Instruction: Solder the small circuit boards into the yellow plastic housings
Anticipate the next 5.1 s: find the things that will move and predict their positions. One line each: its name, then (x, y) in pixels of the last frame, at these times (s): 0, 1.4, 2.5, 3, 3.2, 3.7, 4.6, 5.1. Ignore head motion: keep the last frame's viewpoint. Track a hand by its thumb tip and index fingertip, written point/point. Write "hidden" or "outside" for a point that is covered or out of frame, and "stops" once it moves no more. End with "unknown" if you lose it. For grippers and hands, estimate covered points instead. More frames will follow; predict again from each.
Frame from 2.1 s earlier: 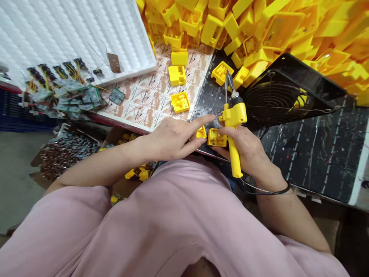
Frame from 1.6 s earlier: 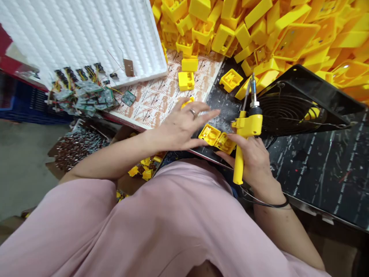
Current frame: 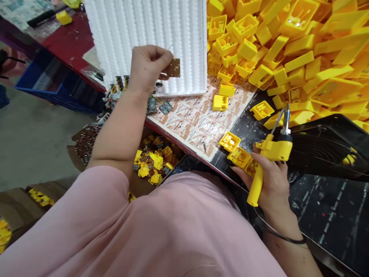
yellow soldering gun: (276, 149) (213, 121) (237, 142) (239, 138) (249, 142) (237, 138) (233, 139) (249, 143)
small green and brown circuit board: (172, 68) (193, 138) (211, 153) (214, 150) stops
left hand: (172, 55)/(182, 58) (194, 120)/(200, 122) (200, 146)/(202, 148) (202, 146)/(202, 147) (204, 146)/(202, 147) (206, 146)/(206, 149) (204, 145)/(204, 147) (206, 151)/(201, 154)
right hand: (234, 164)/(249, 151) (190, 140)/(194, 128) (214, 159)/(215, 147) (218, 155)/(219, 144) (220, 156)/(224, 149) (211, 152)/(212, 145) (214, 152)/(214, 144) (221, 157)/(223, 151)

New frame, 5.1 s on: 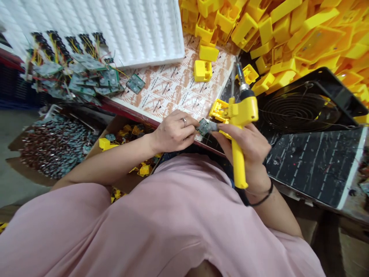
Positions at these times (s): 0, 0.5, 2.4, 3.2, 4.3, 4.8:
yellow soldering gun: (243, 112) hidden hidden (281, 110) hidden (253, 147)
small green and brown circuit board: (204, 127) (203, 126) (202, 123) (212, 121) hidden hidden
left hand: (195, 131)/(190, 135) (195, 129)/(193, 135) (193, 128)/(192, 132) (244, 113)/(229, 118) (204, 118)/(203, 120) (204, 118)/(201, 120)

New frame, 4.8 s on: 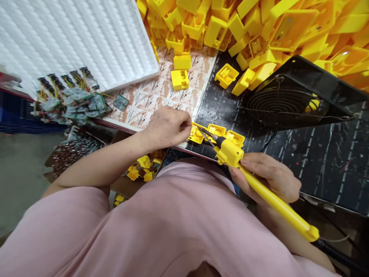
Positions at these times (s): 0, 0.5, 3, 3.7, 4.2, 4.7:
yellow soldering gun: (230, 153) (244, 153) hidden (244, 115) (249, 119) (251, 103)
yellow plastic housing: (180, 79) (180, 79) (180, 79) (205, 112) (204, 114) (199, 120)
right hand: (227, 166)/(238, 162) (240, 164)/(245, 168) unknown

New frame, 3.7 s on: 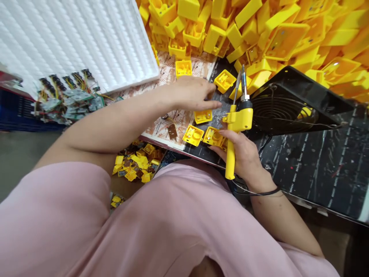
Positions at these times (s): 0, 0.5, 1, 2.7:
yellow soldering gun: (240, 120) (245, 124) (246, 109) hidden
yellow plastic housing: (203, 115) (202, 118) (197, 125) (197, 125)
left hand: (214, 103)/(206, 101) (197, 112)/(211, 118) (108, 93)/(112, 90) (185, 107)/(186, 110)
right hand: (212, 145)/(216, 132) (215, 146)/(221, 131) (215, 141)/(222, 118) unknown

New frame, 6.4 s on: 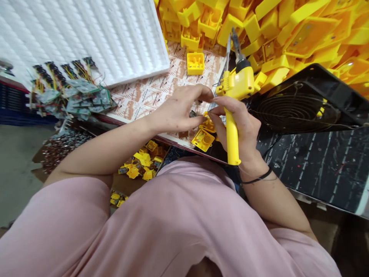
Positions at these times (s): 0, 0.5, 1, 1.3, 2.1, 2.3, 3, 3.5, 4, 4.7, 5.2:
yellow soldering gun: (238, 84) (234, 97) (254, 148) (241, 148) (269, 135) (278, 130) (262, 124) (244, 120) (249, 115) (258, 128) (268, 138)
yellow plastic housing: (249, 143) (249, 143) (249, 143) (249, 143) (249, 143) (249, 143) (243, 145) (230, 142) (233, 140) (230, 137) (230, 137)
small green and brown circuit board: (193, 115) hidden hidden hidden hidden hidden (195, 124) hidden hidden hidden hidden
small green and brown circuit board: hidden hidden hidden hidden hidden hidden hidden hidden (46, 18) (139, 82) (182, 113)
left hand: (200, 115)/(207, 102) (199, 120)/(198, 122) (198, 120)/(196, 123) (198, 121)/(196, 123) (199, 120)/(195, 122) (199, 120)/(199, 118) (188, 129)/(193, 121) (95, 63)/(86, 68) (60, 28)/(75, 32) (189, 112)/(189, 114) (184, 99)/(181, 99)
right hand: (213, 113)/(211, 102) (210, 125)/(213, 112) (248, 164)/(269, 146) (239, 163)/(248, 160) unknown

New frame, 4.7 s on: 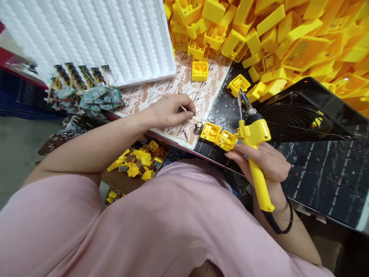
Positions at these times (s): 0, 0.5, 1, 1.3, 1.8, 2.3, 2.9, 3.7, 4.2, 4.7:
yellow soldering gun: (255, 133) (264, 144) (267, 151) (251, 153) (244, 152) (253, 153) (256, 150) (248, 158) (239, 157) (280, 141)
small green and brown circuit board: (147, 85) (185, 115) (177, 108) (172, 103) stops
left hand: (191, 115)/(191, 117) (187, 103)/(184, 102) (198, 123)/(196, 126) (202, 125)/(200, 127) (201, 125)/(198, 126) (200, 125)/(199, 126) (205, 130)/(201, 126) (201, 129)/(198, 133) stops
right hand: (227, 151)/(234, 148) (254, 159)/(287, 142) (275, 157)/(290, 136) (248, 163)/(272, 152) (241, 165)/(256, 158) (250, 166)/(256, 167) (249, 160)/(275, 146) (248, 171)/(257, 169) (241, 172)/(252, 177) (243, 166)/(255, 145)

